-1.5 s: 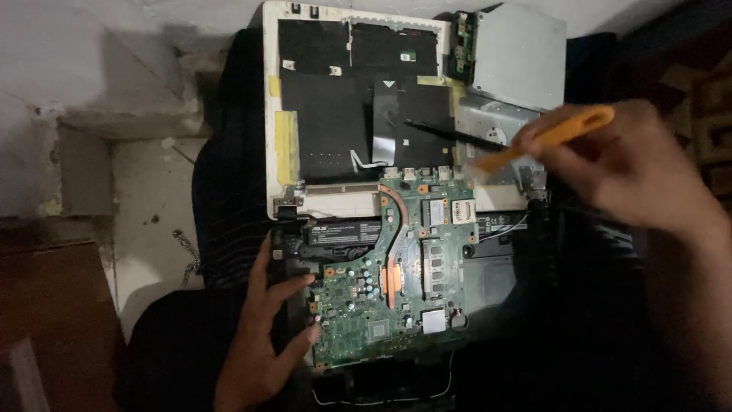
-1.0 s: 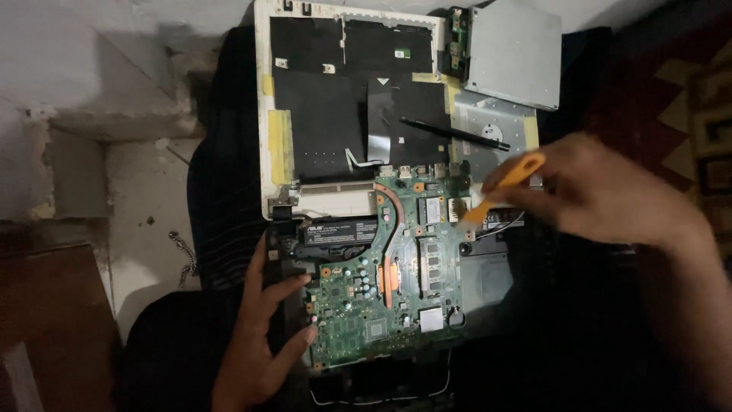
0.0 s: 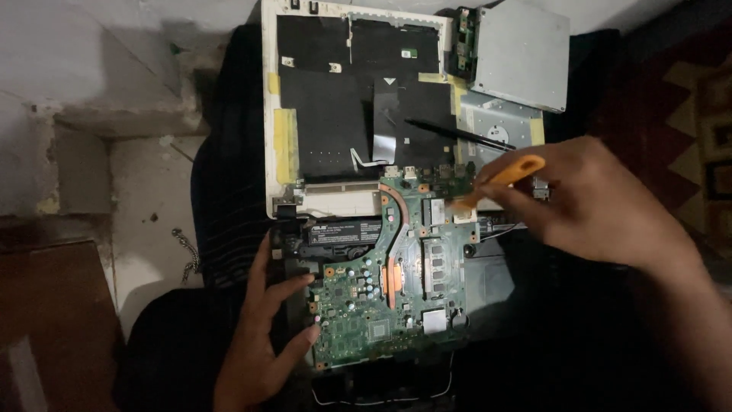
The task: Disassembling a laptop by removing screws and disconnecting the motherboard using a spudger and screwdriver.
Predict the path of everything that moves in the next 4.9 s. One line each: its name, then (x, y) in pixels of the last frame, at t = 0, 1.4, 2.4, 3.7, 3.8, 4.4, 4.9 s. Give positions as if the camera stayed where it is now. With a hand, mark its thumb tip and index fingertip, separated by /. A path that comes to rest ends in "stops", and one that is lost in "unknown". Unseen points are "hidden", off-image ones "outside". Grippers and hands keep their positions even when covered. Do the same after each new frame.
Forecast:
small orange-handled brush: (494, 184) (442, 233) (450, 249) (470, 217) (477, 189) (474, 234) (473, 308)
right hand: (488, 197)/(475, 188) (443, 249)/(422, 241) (453, 268)/(429, 264) (463, 235)/(455, 228) (473, 200)/(460, 197) (471, 252)/(457, 253) (475, 326)/(448, 326)

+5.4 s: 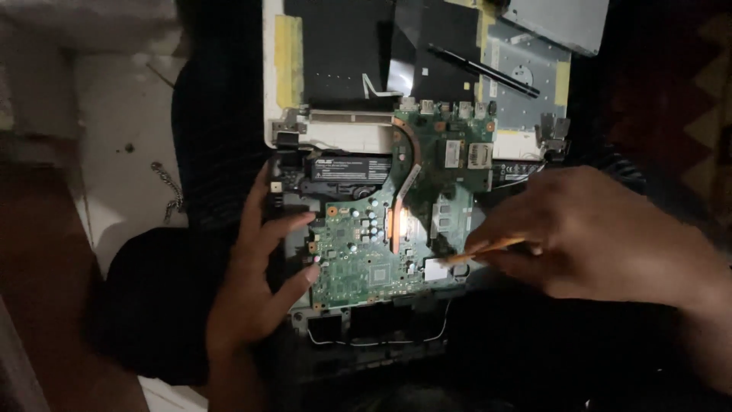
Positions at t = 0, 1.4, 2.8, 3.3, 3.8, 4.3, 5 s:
small orange-handled brush: (480, 251) (477, 245) (436, 281) (427, 243) (395, 283) (370, 291) (342, 295)
right hand: (485, 270)/(461, 257) (475, 256)/(458, 261) (448, 293)/(411, 298) (430, 258)/(408, 237) (394, 297)/(374, 281) (366, 305)/(353, 293) (345, 298)/(335, 286)

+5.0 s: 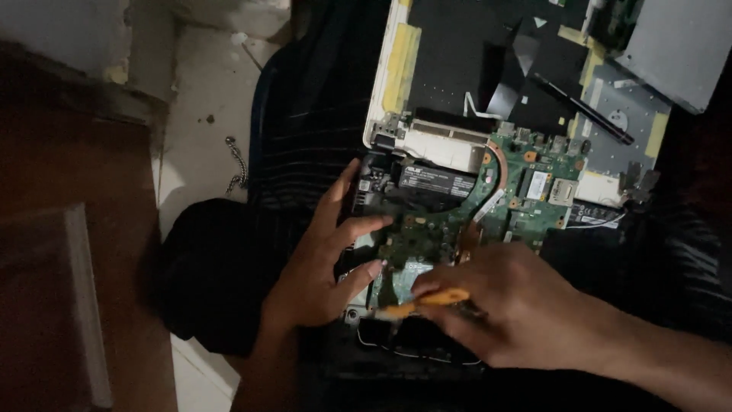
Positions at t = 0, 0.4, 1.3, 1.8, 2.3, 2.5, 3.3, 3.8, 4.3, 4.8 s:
small orange-handled brush: (423, 303) (469, 221) (494, 204) (493, 244) (544, 205) (514, 244) (583, 218) (577, 179) (582, 204) (623, 135)
right hand: (425, 306)/(417, 293) (462, 232)/(461, 212) (497, 218)/(480, 203) (492, 254)/(472, 238) (534, 219)/(519, 197) (528, 249)/(506, 236) (581, 234)/(554, 220) (577, 191)/(558, 178) (582, 221)/(556, 208) (617, 141)/(605, 127)

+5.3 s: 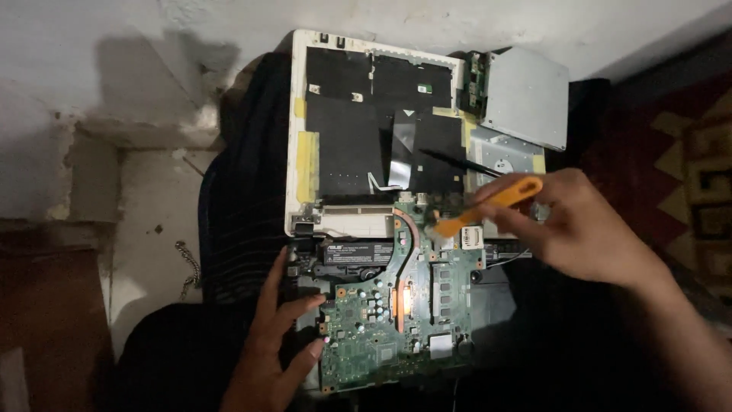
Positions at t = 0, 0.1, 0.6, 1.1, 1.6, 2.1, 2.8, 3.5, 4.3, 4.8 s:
small orange-handled brush: (486, 208) (511, 185) (510, 201) (545, 183) (511, 241) (514, 236) (499, 289) (455, 302) (463, 277) (479, 278)
right hand: (488, 214)/(469, 211) (507, 190)/(496, 186) (507, 203)/(493, 202) (541, 188)/(529, 184) (510, 250)/(493, 241) (510, 247)/(492, 232) (510, 305)/(483, 296) (461, 314)/(436, 303) (468, 287)/(452, 278) (482, 291)/(467, 284)

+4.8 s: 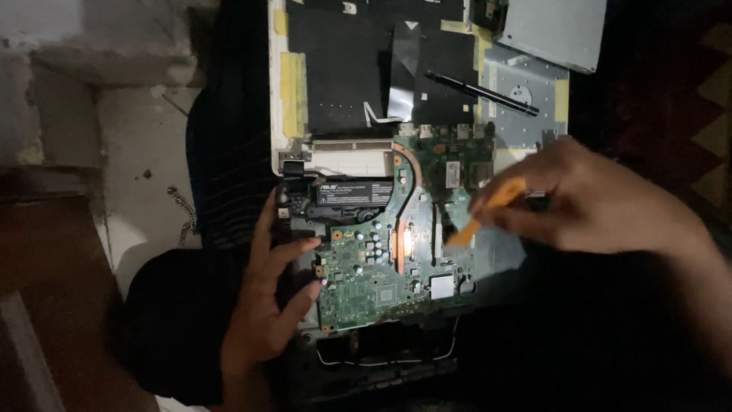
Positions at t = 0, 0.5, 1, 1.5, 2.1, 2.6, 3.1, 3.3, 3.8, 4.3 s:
small orange-handled brush: (486, 213) (503, 192) (492, 229) (486, 247) (482, 265) (490, 302) (461, 311) (469, 302) (448, 307) (421, 317)
right hand: (489, 227)/(472, 220) (505, 205)/(488, 194) (500, 240)/(481, 235) (488, 260)/(470, 255) (482, 285)/(462, 267) (499, 327)/(458, 313) (460, 329)/(426, 315) (468, 322)/(444, 315) (454, 317)/(428, 311) (416, 333)/(400, 324)

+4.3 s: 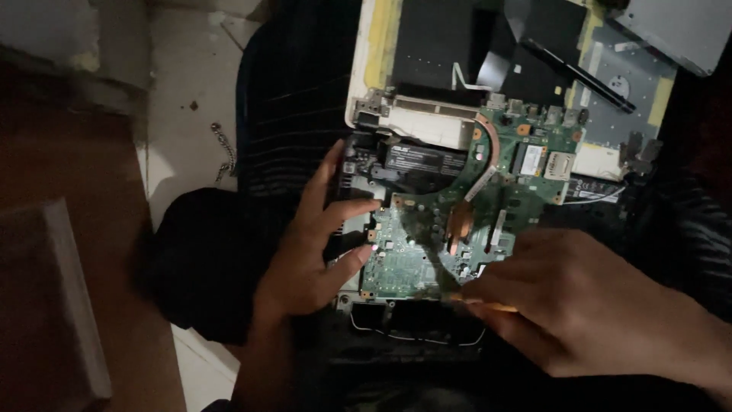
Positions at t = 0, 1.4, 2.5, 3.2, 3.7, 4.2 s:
small orange-handled brush: (480, 303) (440, 270) (608, 131) outside (652, 127) (622, 92)
left hand: (370, 245)/(381, 208) (370, 249)/(374, 209) (369, 321)/(364, 304) (372, 325)/(373, 317) (366, 323)/(367, 313) (363, 321)/(361, 316)
right hand: (474, 318)/(454, 306) (438, 284)/(420, 261) (610, 137)/(583, 123) outside (667, 131)/(661, 99) (654, 83)/(648, 66)

